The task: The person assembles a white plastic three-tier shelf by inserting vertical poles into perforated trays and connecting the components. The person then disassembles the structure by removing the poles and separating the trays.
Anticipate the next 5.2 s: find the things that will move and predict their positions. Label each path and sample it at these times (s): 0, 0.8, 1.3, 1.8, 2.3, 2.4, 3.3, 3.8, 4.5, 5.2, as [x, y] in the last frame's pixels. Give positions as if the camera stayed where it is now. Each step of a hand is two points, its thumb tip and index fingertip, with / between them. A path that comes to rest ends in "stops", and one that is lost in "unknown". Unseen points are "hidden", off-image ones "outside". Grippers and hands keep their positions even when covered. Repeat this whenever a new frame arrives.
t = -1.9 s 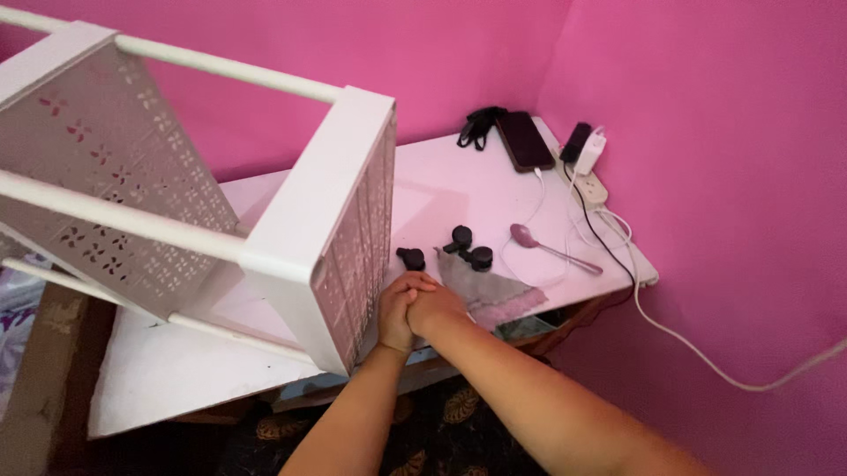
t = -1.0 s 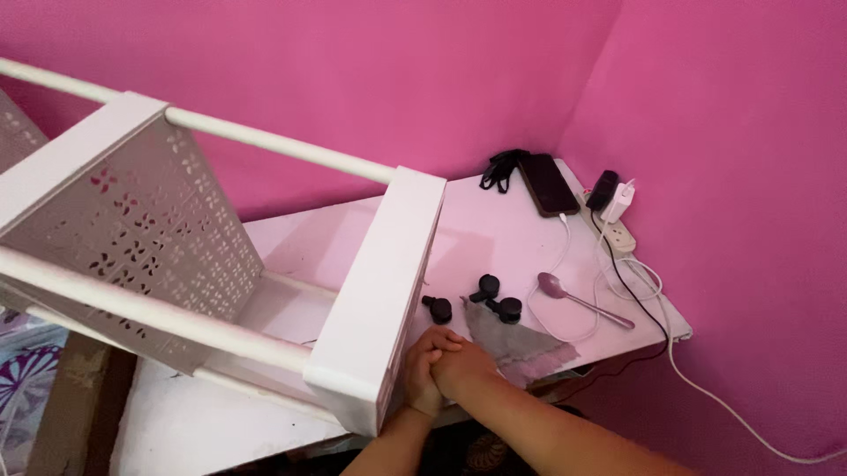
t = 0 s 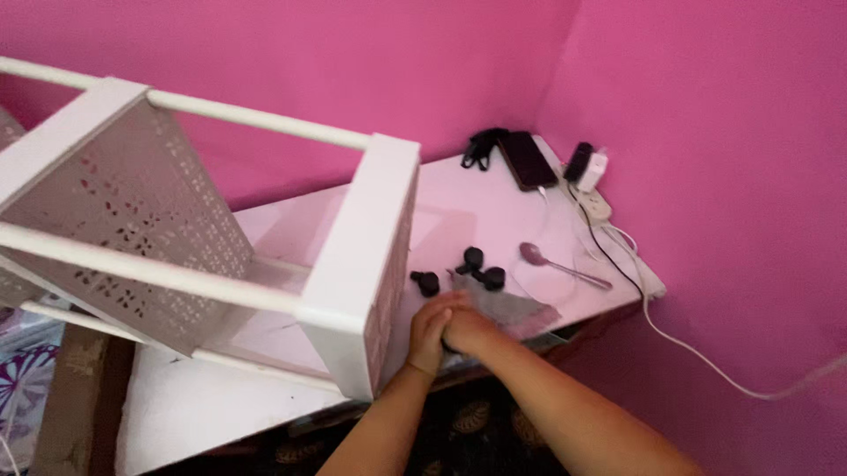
white plastic three-tier shelf: [119, 225] [119, 225] [119, 225] [119, 225] [119, 225] [100, 209] [108, 232] [82, 230] [12, 261] [135, 218]
black caster wheel: [450, 345] [509, 310] [500, 287] [511, 295] [519, 315] stops
left hand: [448, 312]/[460, 302] [478, 296]/[474, 246] [445, 300]/[440, 261] [404, 382]/[413, 332] [218, 337]/[172, 282] [259, 315]/[223, 246] [335, 278]/[326, 229] [354, 263]/[334, 211] [334, 321]/[270, 283] [308, 366]/[288, 354]
right hand: [436, 318]/[435, 323] [511, 330]/[510, 259] [485, 297]/[499, 254] [494, 300]/[506, 275] [269, 366]/[298, 269] [235, 355]/[250, 276] [348, 272]/[340, 233] [342, 281]/[337, 245] [348, 302]/[419, 213] [377, 327]/[422, 269]

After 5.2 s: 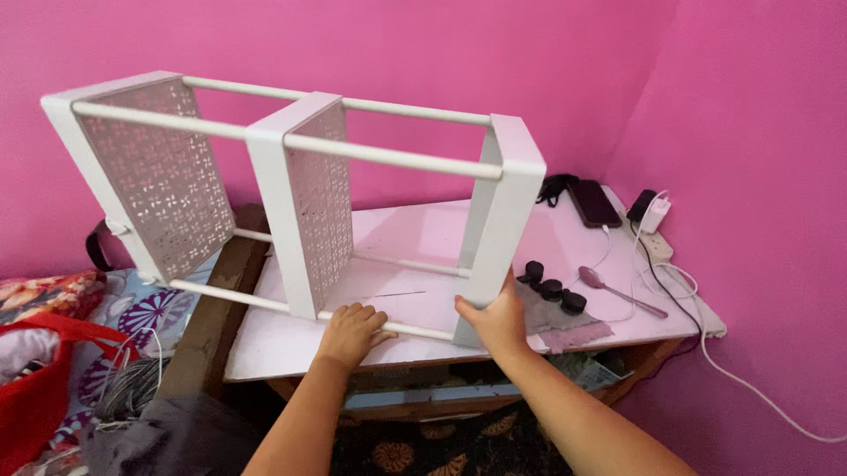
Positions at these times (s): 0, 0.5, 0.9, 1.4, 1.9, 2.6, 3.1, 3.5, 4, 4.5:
white plastic three-tier shelf: [304, 205] [317, 184] [320, 227] [324, 235] [322, 230] [327, 226] [327, 224] [324, 227] [323, 228] [332, 218]
left hand: [394, 335]/[379, 325] [418, 307]/[382, 300] [421, 291]/[385, 281] [431, 280]/[416, 263] [477, 272]/[459, 261] [491, 308]/[457, 266] [486, 307]/[454, 272] [472, 298]/[450, 267] [477, 303]/[454, 271] [471, 301]/[466, 264]
right hand: [457, 298]/[494, 259] [485, 232]/[501, 214] [480, 230]/[485, 238] [477, 290]/[477, 267] [474, 281]/[478, 269] [483, 290]/[465, 272] [478, 293]/[466, 276] [464, 289]/[462, 275] [464, 300]/[457, 282] [478, 298]/[463, 280]

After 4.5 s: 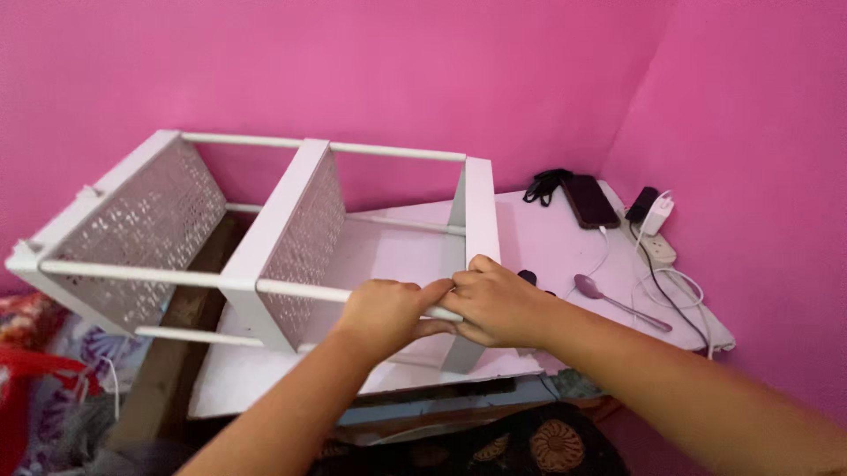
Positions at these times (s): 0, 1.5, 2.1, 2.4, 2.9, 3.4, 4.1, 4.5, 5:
white plastic three-tier shelf: [287, 246] [237, 195] [259, 216] [261, 220] [257, 208] [260, 200] [263, 198] [262, 198] [255, 199]
left hand: [449, 330]/[443, 287] [390, 280]/[348, 267] [447, 219]/[422, 196] [446, 237]/[427, 206] [452, 246]/[431, 200] [447, 243]/[438, 194] [449, 247]/[445, 194] [457, 250]/[435, 189] [455, 277]/[443, 184]
right hand: [456, 327]/[439, 307] [442, 282]/[456, 260] [449, 216]/[450, 200] [445, 237]/[454, 216] [445, 241]/[454, 222] [443, 241]/[462, 224] [450, 245]/[464, 227] [461, 244]/[465, 173] [447, 239]/[452, 185]

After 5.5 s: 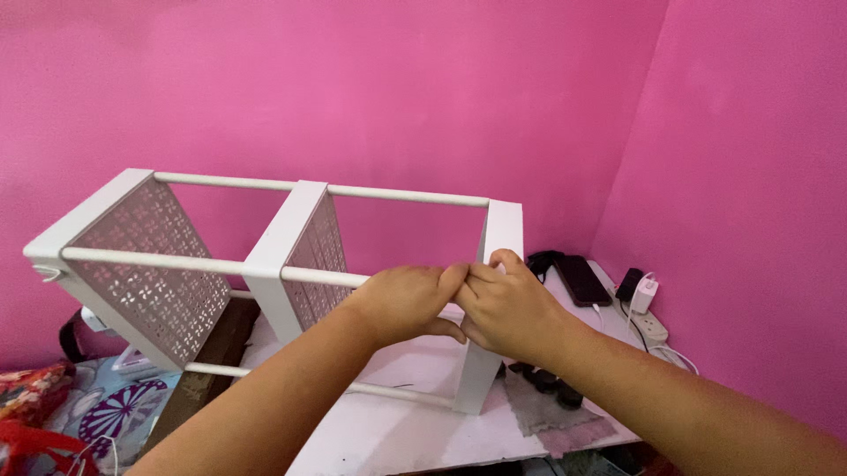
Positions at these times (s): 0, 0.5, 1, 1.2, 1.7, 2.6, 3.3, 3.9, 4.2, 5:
white plastic three-tier shelf: [298, 280] [296, 282] [303, 277] [302, 277] [296, 277] [306, 279] [307, 286] [304, 291] [302, 296] [304, 303]
left hand: [462, 342]/[451, 280] [472, 355]/[454, 288] [461, 322]/[462, 276] [462, 325]/[464, 276] [471, 339]/[465, 282] [468, 344]/[452, 294] [475, 353]/[443, 324] [463, 340]/[476, 263] [474, 353]/[500, 278] [491, 362]/[520, 282]
right hand: [470, 314]/[461, 292] [465, 335]/[462, 313] [466, 325]/[469, 313] [461, 326]/[462, 309] [468, 329]/[467, 314] [477, 330]/[470, 307] [481, 363]/[503, 343] [473, 319]/[475, 304] [463, 347]/[460, 326] [494, 344]/[499, 333]

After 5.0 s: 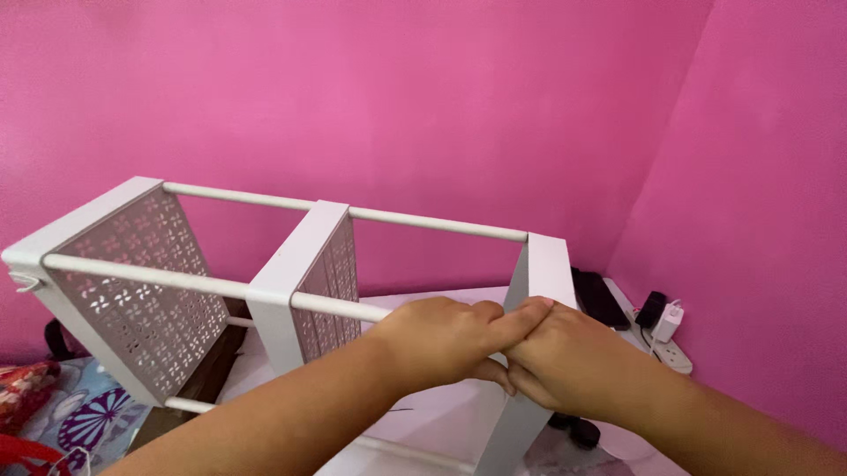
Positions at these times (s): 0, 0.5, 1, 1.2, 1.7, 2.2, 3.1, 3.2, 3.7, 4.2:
white plastic three-tier shelf: [307, 315] [310, 315] [307, 320] [308, 320] [309, 322] [302, 318] [313, 325] [318, 327] [316, 345] [325, 335]
left hand: [509, 390]/[544, 303] [509, 365]/[548, 312] [525, 370]/[548, 318] [525, 373]/[553, 321] [523, 369]/[555, 315] [517, 346]/[497, 301] [339, 293]/[339, 271] [337, 290]/[339, 266] [377, 289]/[382, 275] [456, 264]/[441, 265]
right hand: [511, 370]/[518, 357] [515, 371]/[508, 353] [526, 371]/[511, 354] [527, 374]/[509, 361] [527, 377]/[514, 361] [512, 348]/[539, 282] [516, 332]/[584, 291] [517, 323]/[582, 280] [516, 257]/[544, 215] [533, 220]/[524, 213]

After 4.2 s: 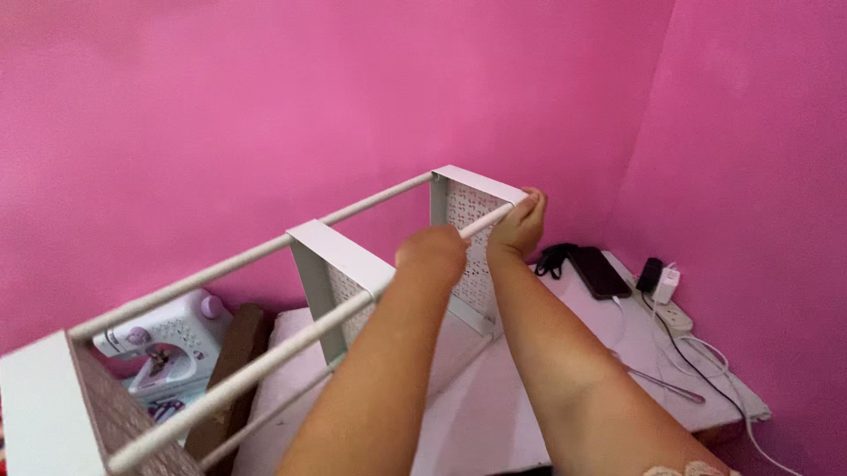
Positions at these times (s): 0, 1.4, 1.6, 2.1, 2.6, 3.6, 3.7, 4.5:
white plastic three-tier shelf: [347, 324] [360, 331] [359, 328] [356, 327] [349, 325] [360, 369] [359, 367] [344, 369]
left hand: [465, 243]/[450, 246] [460, 249]/[444, 241] [458, 247]/[444, 242] [456, 243]/[438, 239] [449, 242]/[434, 237] [353, 241]/[351, 230] [347, 248]/[348, 233] [536, 338]/[504, 339]
right hand: [532, 194]/[522, 188] [498, 185]/[487, 186] [497, 183]/[486, 184] [494, 181]/[485, 183] [476, 251]/[487, 236] [501, 267]/[518, 242] [506, 272]/[525, 255] [566, 267]/[545, 266]

